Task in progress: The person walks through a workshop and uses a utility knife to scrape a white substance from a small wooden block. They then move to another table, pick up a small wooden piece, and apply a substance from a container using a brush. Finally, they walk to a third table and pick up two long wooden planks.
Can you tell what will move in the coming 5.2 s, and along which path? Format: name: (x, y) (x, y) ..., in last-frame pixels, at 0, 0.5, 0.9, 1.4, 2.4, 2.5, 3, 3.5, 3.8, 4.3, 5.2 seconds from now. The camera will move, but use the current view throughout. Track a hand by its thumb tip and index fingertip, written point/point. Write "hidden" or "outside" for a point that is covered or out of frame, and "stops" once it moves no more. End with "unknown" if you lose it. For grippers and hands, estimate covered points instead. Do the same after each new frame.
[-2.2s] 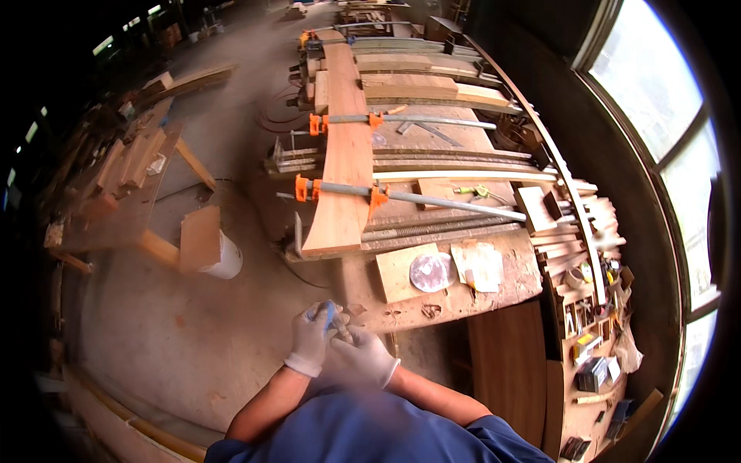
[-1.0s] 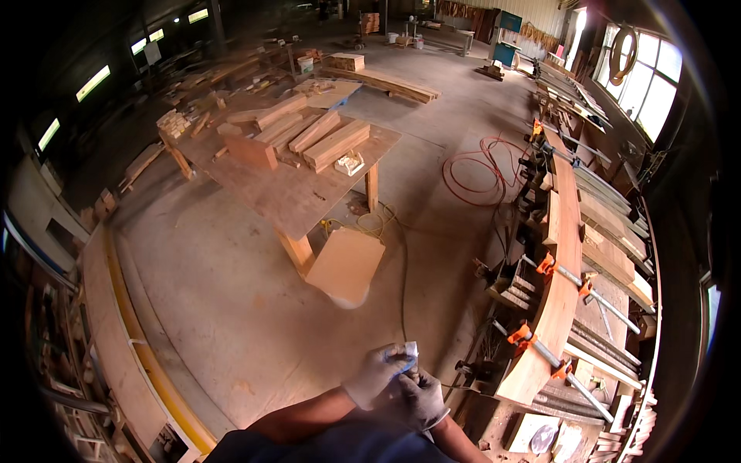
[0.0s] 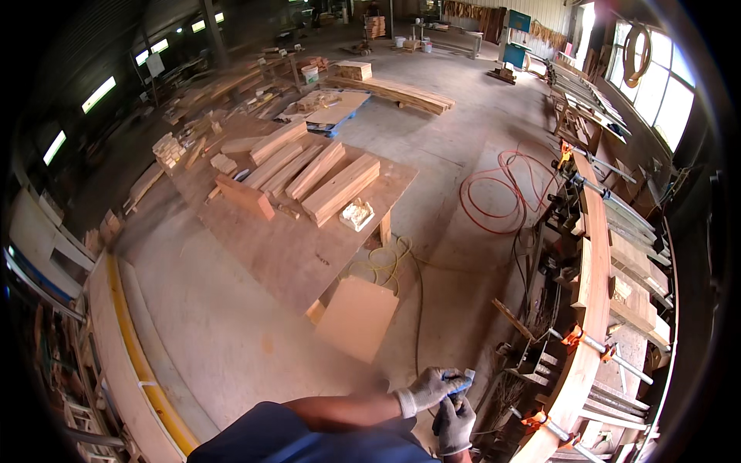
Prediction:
wooden-handled metal scraper (chisel): (460, 392) (469, 428) outside outside outside outside outside outside outside stops
left hand: (466, 380)/(467, 385) (473, 433)/(462, 430) outside outside outside stops
right hand: (446, 399)/(443, 402) (451, 436)/(448, 441) outside outside outside outside outside outside outside stops

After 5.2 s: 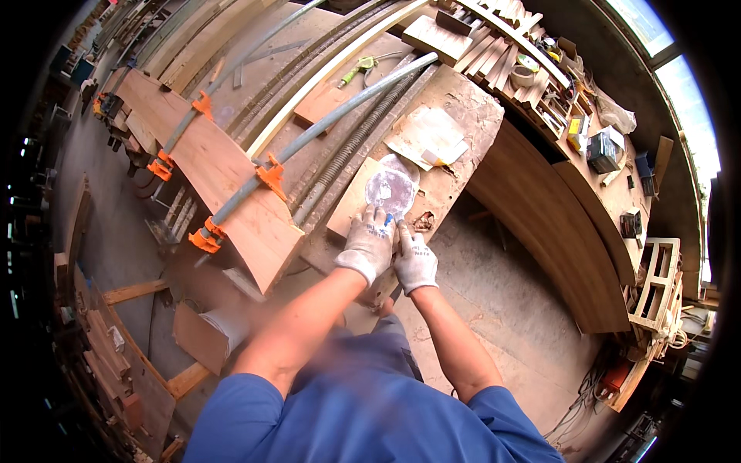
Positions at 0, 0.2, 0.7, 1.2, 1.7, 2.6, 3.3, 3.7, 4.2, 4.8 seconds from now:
wooden-handled metal scraper (chisel): (402, 233) (404, 221) (418, 242) (419, 260) (405, 263) (406, 265) (404, 258) (413, 232) (405, 222) (406, 220)
left hand: (387, 238)/(389, 216) (387, 235)/(390, 215) (386, 236)/(386, 215) (386, 236)/(382, 213) (399, 255)/(399, 247) (397, 255)/(397, 235) (378, 217)/(379, 212) (386, 245)/(384, 219) (385, 245)/(389, 221) (390, 243)/(392, 223)
right hand: (400, 248)/(402, 221) (399, 235)/(404, 210) (414, 263)/(418, 234) (431, 266)/(414, 251) (398, 275)/(416, 244) (403, 279)/(399, 273) (401, 273)/(400, 272) (411, 239)/(415, 222) (401, 240)/(404, 212) (399, 245)/(405, 216)

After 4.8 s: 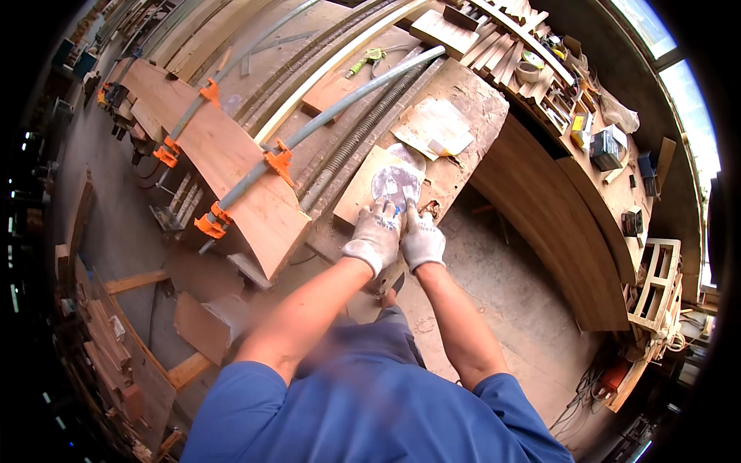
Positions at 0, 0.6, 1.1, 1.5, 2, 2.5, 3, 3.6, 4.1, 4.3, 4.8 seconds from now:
wooden-handled metal scraper (chisel): (411, 211) (410, 215) (408, 224) (409, 230) (410, 210) (406, 228) (411, 205) (408, 216) (409, 209) (408, 213) (436, 238)
right hand: (404, 235)/(410, 207) (410, 235)/(411, 206) (407, 243)/(408, 214) (407, 247)/(409, 219) (408, 232)/(409, 204) (400, 246)/(405, 219) (406, 224)/(411, 199) (404, 234)/(407, 209) (405, 225)/(408, 200) (405, 232)/(408, 206) (432, 256)/(443, 233)

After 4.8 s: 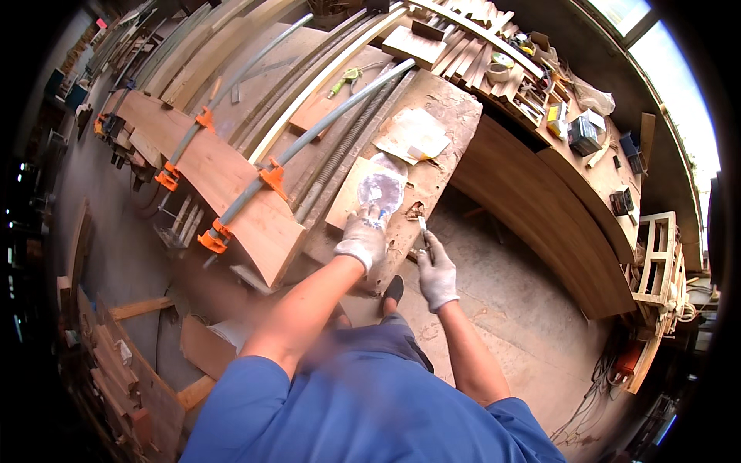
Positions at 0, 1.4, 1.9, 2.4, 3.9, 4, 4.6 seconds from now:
wooden-handled metal scraper (chisel): (425, 235) (210, 355) (160, 346) (127, 317) (77, 250) (74, 251) (72, 304)
left hand: (384, 237)/(380, 213) (196, 353)/(201, 348) (145, 350)/(147, 339) (119, 317)/(124, 307) (80, 272)/(82, 270) (78, 272)/(80, 269) (70, 307)/(71, 300)
right hand: (423, 252)/(430, 230) (219, 362)/(228, 366) (170, 334)/(184, 350) (130, 312)/(137, 328) (78, 250)/(80, 247) (75, 249)/(77, 247) (86, 252)/(87, 248)

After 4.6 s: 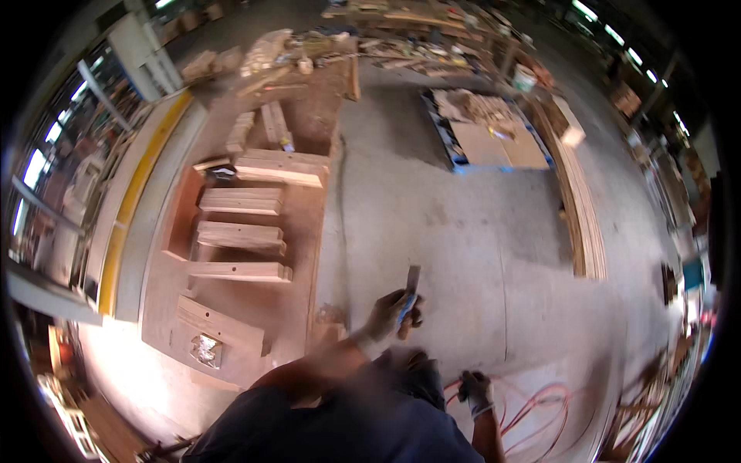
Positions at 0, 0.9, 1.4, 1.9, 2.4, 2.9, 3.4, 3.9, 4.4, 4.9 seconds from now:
wooden-handled metal scraper (chisel): (409, 301) (387, 187) (377, 111) (385, 84) (363, 75) (337, 80) (326, 73) (327, 62) (324, 60) (322, 56)
left hand: (411, 290)/(423, 301) (398, 191)/(400, 189) (388, 110)/(386, 114) (398, 86)/(392, 87) (372, 73)/(371, 76) (343, 78)/(341, 79) (333, 70)/(330, 73) (334, 59)/(332, 63) (332, 56)/(330, 60) (330, 52)/(328, 57)
right hand: (464, 370)/(463, 379) (469, 181)/(469, 181) (461, 191)/(462, 191) (447, 122)/(450, 122) (421, 101)/(423, 104) (370, 81)/(369, 80) (356, 67)/(357, 70) (331, 51)/(325, 51) (327, 57)/(321, 60) (326, 56)/(322, 60)

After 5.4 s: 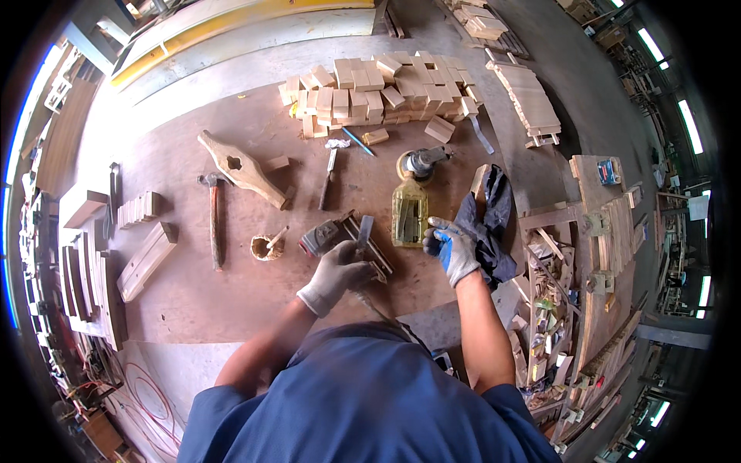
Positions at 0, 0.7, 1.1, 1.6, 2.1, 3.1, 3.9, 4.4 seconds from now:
wooden-handled metal scraper (chisel): (362, 241) (381, 245) (379, 249) (378, 249) (376, 245) (371, 249) (366, 248) (364, 252)
left hand: (369, 263)/(368, 246) (381, 264)/(384, 248) (379, 267)/(383, 252) (375, 272)/(382, 260) (370, 266)/(377, 251) (368, 269)/(376, 255) (363, 259)/(381, 263) (372, 268)/(371, 270)
right hand: (439, 230)/(432, 221) (399, 261)/(386, 239) (404, 254)/(390, 229) (404, 254)/(390, 227) (402, 265)/(381, 241) (422, 236)/(413, 204) (395, 261)/(379, 229) (395, 255)/(373, 222)

